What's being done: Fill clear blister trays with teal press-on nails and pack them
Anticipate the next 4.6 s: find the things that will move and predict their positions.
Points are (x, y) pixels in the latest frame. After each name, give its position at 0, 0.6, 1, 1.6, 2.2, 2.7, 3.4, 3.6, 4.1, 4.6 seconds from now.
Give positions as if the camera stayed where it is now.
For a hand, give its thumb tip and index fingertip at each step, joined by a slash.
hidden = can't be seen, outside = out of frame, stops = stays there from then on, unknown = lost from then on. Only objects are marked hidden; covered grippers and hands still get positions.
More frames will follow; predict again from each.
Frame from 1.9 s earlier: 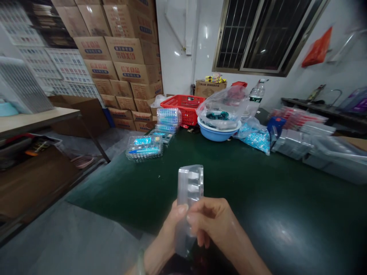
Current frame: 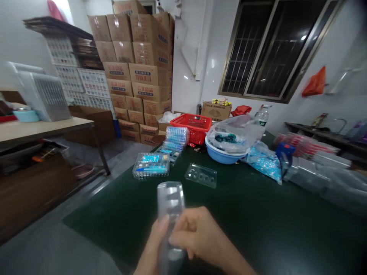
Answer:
stack of clear blister trays: (171, 225) (182, 240) (180, 236) (180, 236) (179, 230) (124, 220) (179, 235) (182, 236) (181, 241) (182, 240)
clear blister tray: hidden hidden hidden hidden (196, 227) (194, 202) (200, 196) stops
left hand: (170, 217)/(175, 222) (177, 221)/(194, 249) (174, 216)/(195, 245) (175, 219)/(194, 236) (176, 218)/(180, 224) (115, 221)/(131, 202) (178, 220)/(189, 238) (177, 222)/(190, 249) (176, 225)/(186, 252) (188, 232)/(193, 232)
right hand: (176, 228)/(180, 231) (180, 242)/(189, 246) (179, 240)/(186, 246) (181, 239)/(187, 246) (195, 220)/(201, 235) (201, 224)/(192, 219) (176, 245)/(177, 254) (179, 244)/(180, 256) (179, 245)/(182, 263) (182, 245)/(186, 261)

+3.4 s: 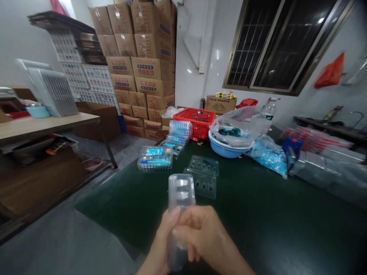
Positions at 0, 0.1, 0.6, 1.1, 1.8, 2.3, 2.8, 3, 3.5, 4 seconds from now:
stack of clear blister trays: (181, 219) (184, 221) (182, 225) (183, 224) (169, 219) (159, 216) (184, 228) (183, 230) (181, 236) (79, 213)
clear blister tray: hidden hidden hidden hidden (188, 212) (201, 201) stops
left hand: (180, 206)/(190, 223) (179, 208)/(191, 232) (178, 211)/(188, 235) (190, 217)/(194, 218) unknown
right hand: (178, 228)/(179, 236) (181, 228)/(181, 238) (181, 228)/(183, 244) (183, 228)/(187, 242) (192, 241)/(186, 235) (183, 205)/(184, 209) (181, 238)/(181, 245) (182, 239)/(182, 250) (188, 240)/(193, 251) outside/(169, 268)

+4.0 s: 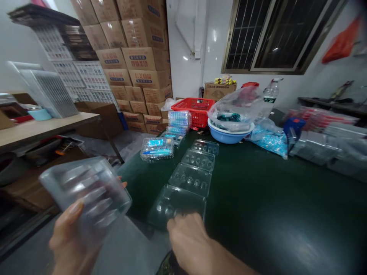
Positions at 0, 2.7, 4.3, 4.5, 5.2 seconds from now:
stack of clear blister trays: (88, 198) (202, 189) (210, 205) (201, 196) (196, 191)
clear blister tray: (178, 210) (179, 195) stops
clear blister tray: hidden hidden hidden (236, 183) (235, 164)
left hand: (84, 197)/(102, 180) (203, 189)/(207, 188) (211, 207)/(207, 192) (198, 191)/(205, 184) (194, 185)/(201, 180)
right hand: (181, 245)/(174, 239) (218, 181)/(220, 186) (217, 219)/(217, 225) (239, 209)/(245, 220) (233, 176)/(230, 176)

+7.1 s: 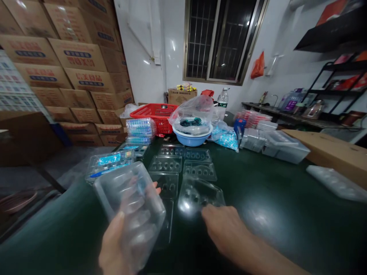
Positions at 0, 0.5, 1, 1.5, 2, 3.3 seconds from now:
stack of clear blister trays: (132, 214) (181, 225) (185, 231) (183, 231) (151, 205) (201, 221)
clear blister tray: (201, 197) (208, 190) stops
left hand: (122, 209)/(139, 186) (171, 214)/(185, 204) (176, 216)/(198, 208) (176, 216)/(196, 207) (144, 202)/(159, 184) (192, 208)/(209, 204)
right hand: (216, 226)/(211, 225) (184, 239)/(189, 242) (185, 245)/(187, 260) (187, 245)/(189, 260) (219, 240)/(223, 250) (202, 235)/(205, 252)

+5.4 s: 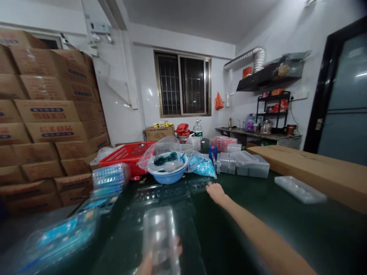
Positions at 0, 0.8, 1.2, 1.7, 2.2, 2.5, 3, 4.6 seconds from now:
stack of clear blister trays: (161, 243) outside outside outside outside outside (171, 269) (192, 270)
left hand: (168, 235)/(172, 228) (169, 261)/outside (166, 266)/(191, 253) (169, 261)/(186, 251) (160, 262)/(188, 250) (159, 262)/(184, 247) (178, 260)/(174, 238) (187, 267)/(202, 265)
right hand: (205, 191)/(206, 188) outside outside outside outside outside outside outside

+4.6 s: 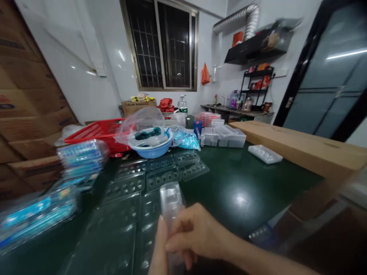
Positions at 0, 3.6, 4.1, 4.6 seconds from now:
stack of clear blister trays: (173, 222) hidden hidden (178, 201)
clear blister tray: hidden hidden (220, 159) (198, 182)

